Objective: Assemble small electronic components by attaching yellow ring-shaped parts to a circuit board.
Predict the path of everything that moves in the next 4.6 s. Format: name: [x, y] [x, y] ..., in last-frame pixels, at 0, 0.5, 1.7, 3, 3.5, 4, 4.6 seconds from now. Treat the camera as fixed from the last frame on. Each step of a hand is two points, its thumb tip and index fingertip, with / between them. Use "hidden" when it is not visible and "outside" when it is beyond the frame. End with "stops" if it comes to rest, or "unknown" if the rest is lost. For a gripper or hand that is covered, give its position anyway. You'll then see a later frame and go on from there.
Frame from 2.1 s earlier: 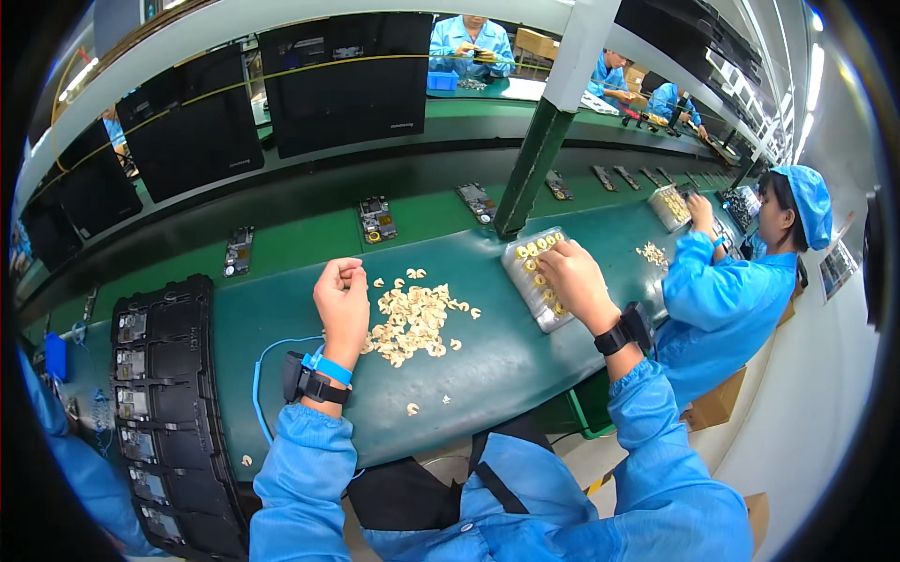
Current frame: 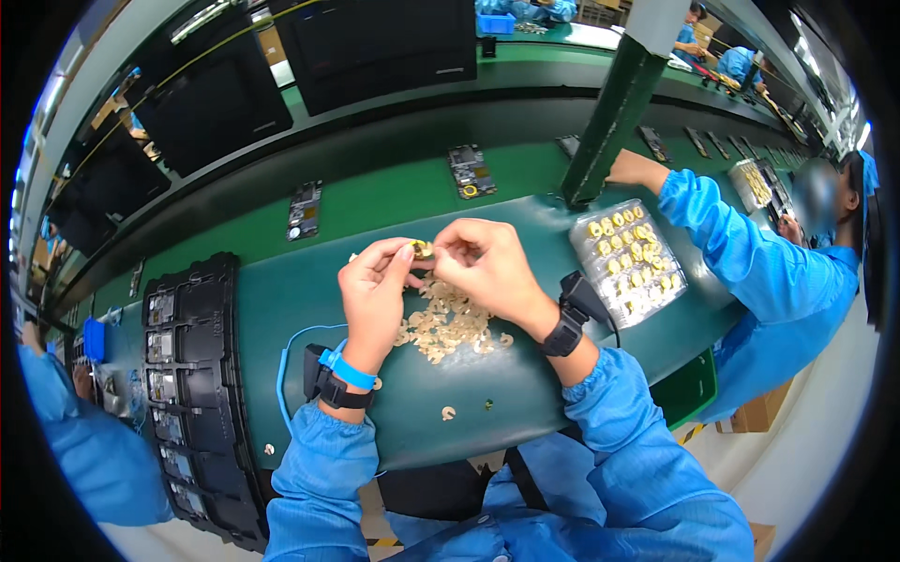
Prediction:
black circuit board: [162, 385] [162, 385] [162, 385] [168, 395] [408, 264] [437, 222] [431, 231]
yellow ring part: [420, 249] [419, 246] [518, 223] [482, 237] [464, 181] [496, 175] [408, 261]
left hand: [407, 253]/[417, 248] [408, 252]/[415, 246] [431, 300]/[437, 284] [174, 407]/[166, 401] [391, 263]/[385, 246] [401, 262]/[418, 248] [393, 253]/[413, 244]
right hand: [435, 260]/[437, 258] [433, 271]/[446, 264] [525, 226]/[522, 235] [489, 244]/[493, 247] [451, 257]/[471, 195] [480, 207]/[503, 185] [416, 260]/[419, 265]

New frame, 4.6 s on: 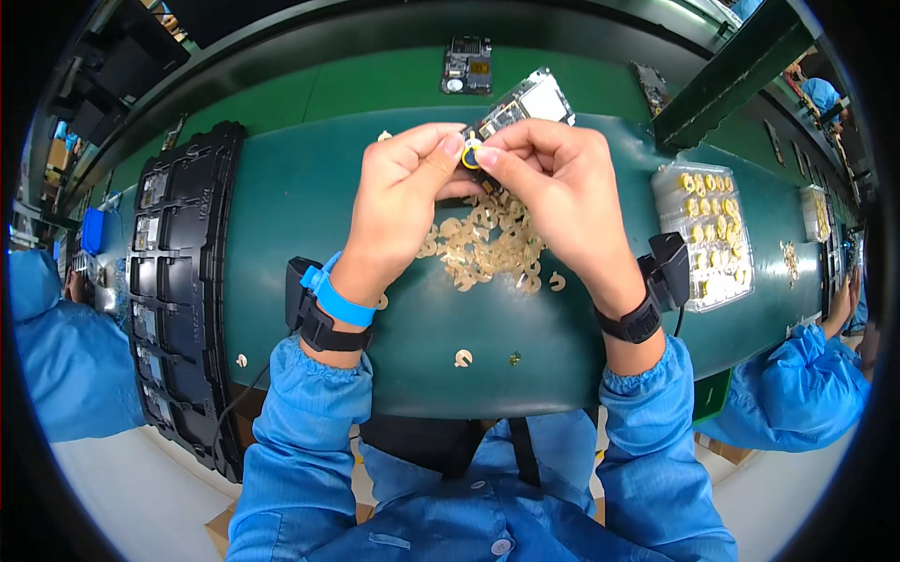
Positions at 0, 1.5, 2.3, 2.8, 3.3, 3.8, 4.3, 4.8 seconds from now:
black circuit board: [515, 124] [517, 102] [519, 110] [516, 113] [522, 112] [517, 114] [507, 108] [497, 72]
yellow ring part: [472, 155] [484, 140] [483, 149] [477, 150] [477, 148] [479, 156] [466, 148] [472, 108]
left hand: [456, 139]/[482, 136] [467, 130]/[491, 123] [467, 140]/[488, 127] [465, 141]/[488, 125] [464, 138]/[483, 125] [461, 133]/[486, 124] [449, 133]/[467, 118] [425, 136]/[443, 132]
right hand: [486, 156]/[487, 164] [495, 145]/[500, 145] [490, 147]/[497, 156] [490, 147]/[498, 154] [489, 150]/[496, 146] [493, 147]/[487, 129] [524, 124]/[534, 119] [521, 78]/[517, 83]

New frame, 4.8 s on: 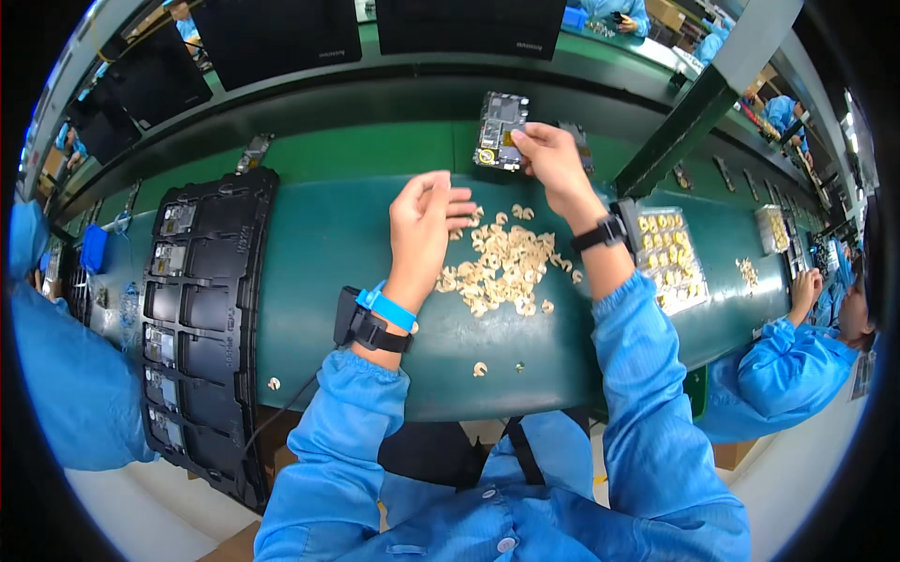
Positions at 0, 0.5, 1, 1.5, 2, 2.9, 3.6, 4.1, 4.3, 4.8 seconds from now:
black circuit board: [502, 131] [500, 135] [543, 128] stops
yellow ring part: [487, 156] [491, 151] [538, 143] stops
yellow ring part: hidden hidden hidden [661, 232] [510, 206] [490, 185] [493, 186] [476, 179] [494, 185] [484, 189]
left hand: [445, 178]/[455, 178] [437, 183]/[451, 194] [437, 182]/[447, 198] [434, 186]/[444, 200] [501, 210]/[508, 208] [489, 194]/[488, 185] [488, 194]/[494, 190] [468, 183]/[472, 182] [483, 190]/[485, 190] [474, 192]/[480, 197]
right hand: [512, 136]/[508, 140] [523, 133]/[534, 127] [667, 250]/[668, 241] [660, 246]/[659, 240] [518, 205]/[522, 207] [499, 201]/[508, 201] [499, 203]/[505, 202] [509, 228]/[526, 228] [505, 198]/[510, 195] [501, 203]/[501, 193]

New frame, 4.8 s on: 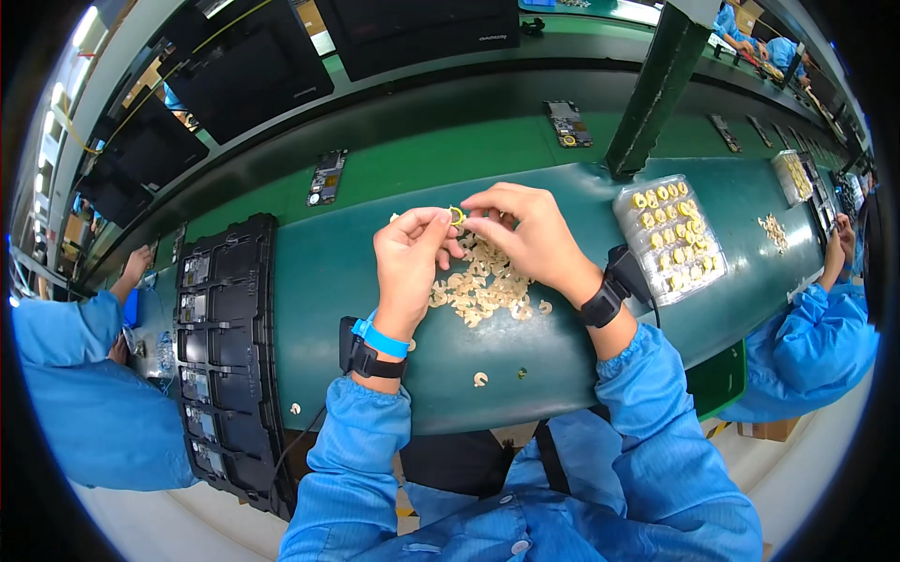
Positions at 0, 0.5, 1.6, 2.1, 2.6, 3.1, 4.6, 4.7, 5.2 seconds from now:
black circuit board: [326, 177] [326, 177] [360, 185] [368, 177] [506, 193] [473, 184] [444, 198] [442, 199] [421, 198]
yellow ring part: [456, 215] [486, 212] [513, 222] [510, 220] [491, 225] [467, 199] [436, 222] [437, 223] [427, 214]
left hand: [446, 219]/[455, 222] [393, 207]/[389, 193] [357, 203]/[340, 204] [370, 188]/[359, 185] [485, 217]/[498, 210] [456, 225]/[473, 211] [463, 220]/[474, 201] [464, 220]/[475, 202] [454, 210]/[467, 194]
right hand: [473, 227]/[474, 215] [495, 211]/[494, 216] [493, 214]/[494, 218] [504, 220]/[506, 223] [520, 216]/[518, 214] [498, 213]/[496, 213] [480, 222]/[486, 219] stops

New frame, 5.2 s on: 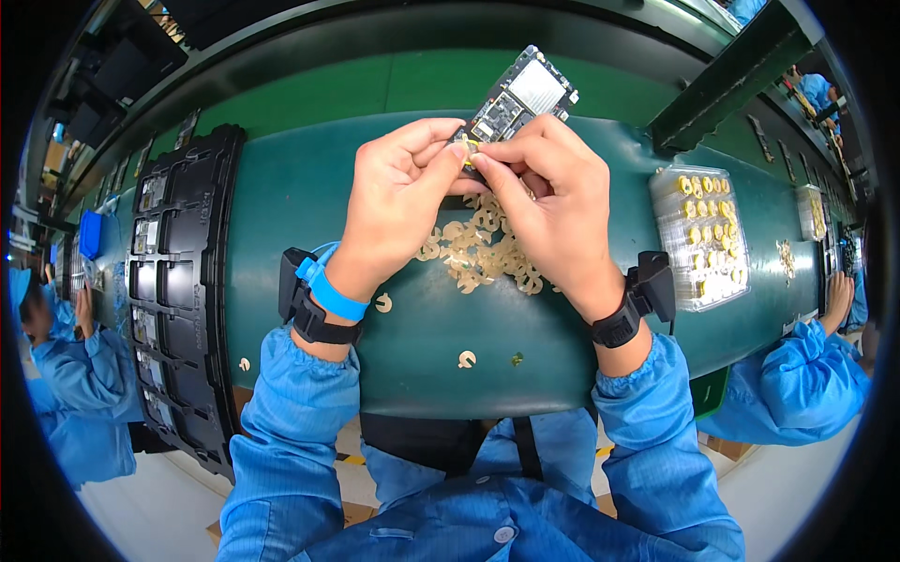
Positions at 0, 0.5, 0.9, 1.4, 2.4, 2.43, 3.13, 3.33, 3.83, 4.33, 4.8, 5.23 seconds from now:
black circuit board: [515, 110] [517, 100] [476, 72] [646, 88] stops
yellow ring part: [468, 150] [474, 144] [449, 107] [644, 109] stops
yellow ring part: hidden hidden hidden hidden [479, 158] [474, 154] [474, 153] [460, 151] [478, 154] [473, 161] [549, 160] [559, 155]
left hand: [464, 147]/[483, 130] [461, 142]/[473, 127] [433, 145]/[427, 122] [426, 158]/[435, 146] [471, 167]/[478, 164] [466, 164]/[474, 162] [464, 165]/[476, 157] [459, 164]/[473, 158] [465, 162]/[471, 161] [467, 168]/[479, 174] [479, 169]/[488, 166] [170, 309]/[170, 297]
right hand: [490, 169]/[496, 164] [497, 166]/[503, 147] [470, 92]/[483, 111] [512, 87]/[530, 92] [488, 167]/[487, 171] [486, 168]/[485, 170] [478, 174]/[485, 176] [484, 175]/[490, 174] [495, 175]/[496, 158] [501, 180]/[498, 164] [562, 172]/[558, 178] [571, 171]/[572, 168]

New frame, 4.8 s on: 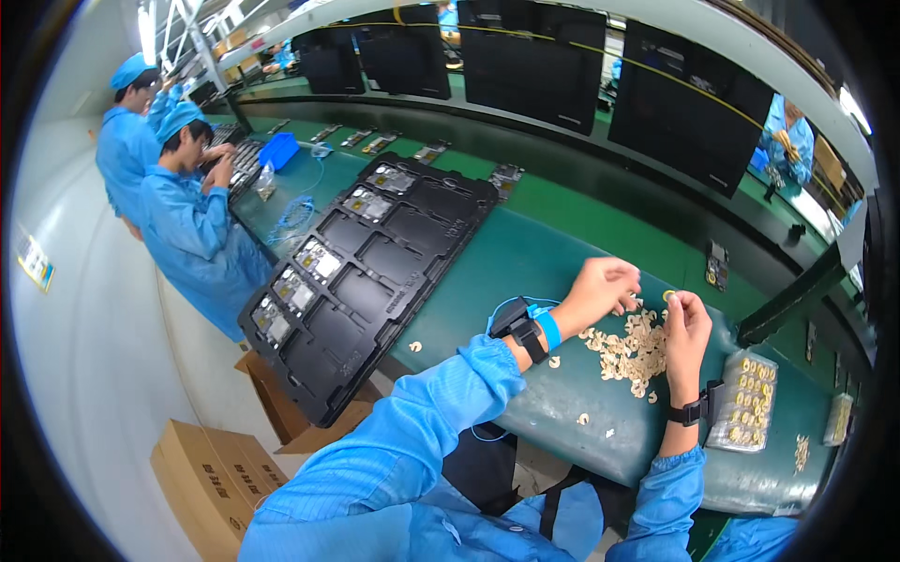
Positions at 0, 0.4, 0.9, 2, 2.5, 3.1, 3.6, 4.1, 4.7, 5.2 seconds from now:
black circuit board: [318, 260] [318, 260] [329, 263] [676, 265] [671, 259] [675, 258] [679, 255] [677, 253] [681, 251] [672, 244]
yellow ring part: [669, 295] [674, 296] [661, 297] [712, 261] [699, 268] [641, 272] [646, 269] [644, 265] [643, 267] [633, 260]
left hand: [636, 280]/[639, 282] [367, 241]/[371, 234] [325, 272]/[334, 253] [638, 278]/[644, 279] [629, 268]/[637, 265] [638, 264]/[645, 262] [645, 270]/[649, 259] [640, 265]/[645, 256] [639, 261]/[644, 257] [634, 256]/[637, 249]
right hand: [674, 304]/[670, 308] [678, 308]/[678, 307] [662, 313]/[666, 307] [674, 283]/[707, 269] [686, 279]/[695, 275] [649, 278]/[650, 281] [651, 276]/[653, 277] [649, 274]/[652, 276] [648, 275]/[653, 277] [658, 270]/[662, 280]

